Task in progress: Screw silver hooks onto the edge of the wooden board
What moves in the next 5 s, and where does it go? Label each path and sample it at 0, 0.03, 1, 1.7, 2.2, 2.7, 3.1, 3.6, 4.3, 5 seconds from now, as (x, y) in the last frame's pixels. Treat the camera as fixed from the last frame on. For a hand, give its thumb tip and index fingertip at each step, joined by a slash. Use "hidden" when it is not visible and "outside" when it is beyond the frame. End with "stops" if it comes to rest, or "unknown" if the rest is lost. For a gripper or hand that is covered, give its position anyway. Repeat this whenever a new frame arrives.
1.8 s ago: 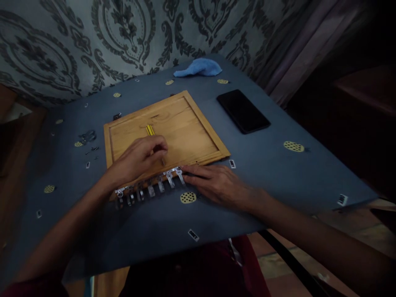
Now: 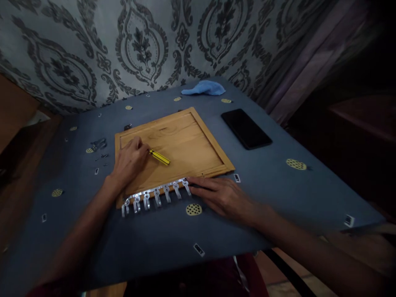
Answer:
yellow and black screwdriver: (153, 153) (152, 152) (179, 158) (179, 159) (180, 160) (175, 165) stops
left hand: (147, 150)/(150, 152) (147, 149)/(149, 151) (188, 170)/(185, 166) (186, 172)/(184, 161) (187, 171)/(187, 162) (187, 170)/(183, 162) (181, 171)/(174, 139) (181, 160)/(186, 145) (179, 160)/(184, 144) (185, 163)/(184, 147)

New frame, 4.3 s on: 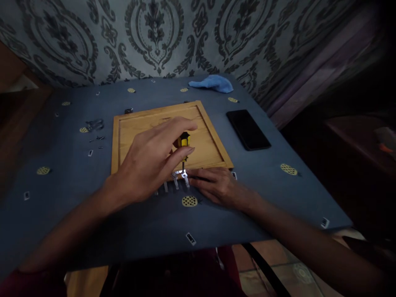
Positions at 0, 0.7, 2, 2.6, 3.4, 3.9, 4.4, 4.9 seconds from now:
yellow and black screwdriver: (184, 148) (184, 151) (188, 150) (187, 150) (189, 152) (191, 151) stops
left hand: (189, 148)/(197, 132) (195, 152)/(197, 135) (189, 151)/(198, 133) (189, 150)/(198, 134) (193, 151)/(203, 131) (194, 153)/(205, 136) stops

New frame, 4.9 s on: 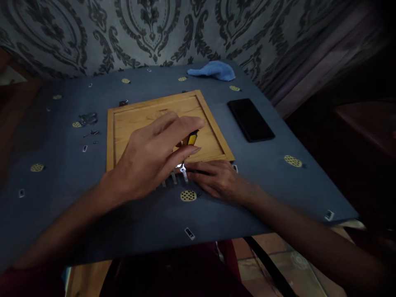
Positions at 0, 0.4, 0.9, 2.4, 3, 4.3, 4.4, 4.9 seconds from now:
yellow and black screwdriver: (191, 144) (184, 142) (186, 142) (183, 142) (189, 140) (182, 141) (177, 137) (183, 142)
left hand: (193, 145)/(204, 126) (183, 138)/(200, 117) (185, 141)/(202, 123) (184, 137)/(197, 120) (191, 143)/(203, 125) (183, 138)/(201, 122) (180, 133)/(194, 119) (184, 141)/(197, 125)

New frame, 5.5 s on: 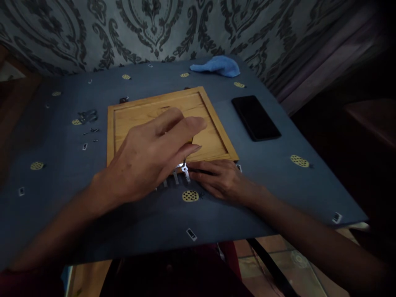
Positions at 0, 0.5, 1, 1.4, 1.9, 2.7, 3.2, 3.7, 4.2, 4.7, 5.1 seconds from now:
yellow and black screwdriver: (191, 142) (185, 146) (184, 144) (185, 142) (186, 150) (162, 137) (164, 147) stops
left hand: (193, 143)/(206, 130) (184, 145)/(208, 132) (182, 143)/(200, 130) (190, 145)/(204, 131) (180, 148)/(199, 148) (152, 136)/(151, 133) (183, 169)/(182, 154) (188, 180)/(193, 151) (188, 182)/(191, 153) (188, 182)/(189, 156) (187, 181)/(189, 156)

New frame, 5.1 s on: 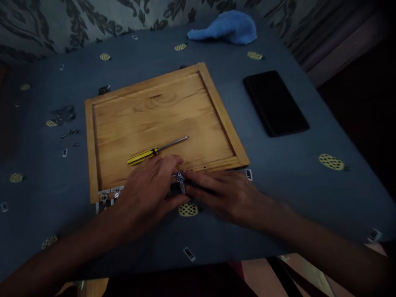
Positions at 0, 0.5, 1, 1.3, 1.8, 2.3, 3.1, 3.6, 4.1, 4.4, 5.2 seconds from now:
left hand: (182, 194)/(183, 166) (186, 195)/(182, 172) (175, 202)/(170, 168) (76, 177)/(70, 156) (56, 149)/(50, 139) (72, 144)/(68, 135) (64, 139)/(61, 134) (174, 187)/(167, 188) (184, 181)/(174, 187) (187, 180)/(172, 185) (186, 181)/(170, 186)
right hand: (196, 192)/(184, 187) (197, 195)/(183, 188) (199, 190)/(177, 189) (196, 191)/(174, 191) (195, 193)/(178, 188) (198, 188)/(179, 183) (196, 193)/(181, 188) (197, 192)/(181, 187) (199, 191)/(183, 186) stops

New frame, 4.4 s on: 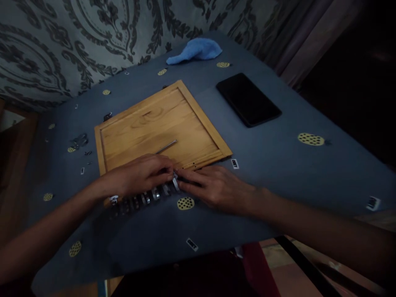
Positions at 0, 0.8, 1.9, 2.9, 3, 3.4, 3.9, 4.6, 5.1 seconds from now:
yellow and black screwdriver: (165, 148) (165, 148) (165, 148) (149, 154) (146, 152) (118, 153) (144, 165) (147, 168) (148, 168)
left hand: (176, 175)/(166, 181) (176, 177)/(164, 182) (177, 176)/(163, 180) (141, 163)/(138, 163) (137, 161)/(135, 160) (109, 150)/(104, 146) (138, 163)/(138, 157) (144, 169)/(145, 163) (144, 170)/(145, 162)

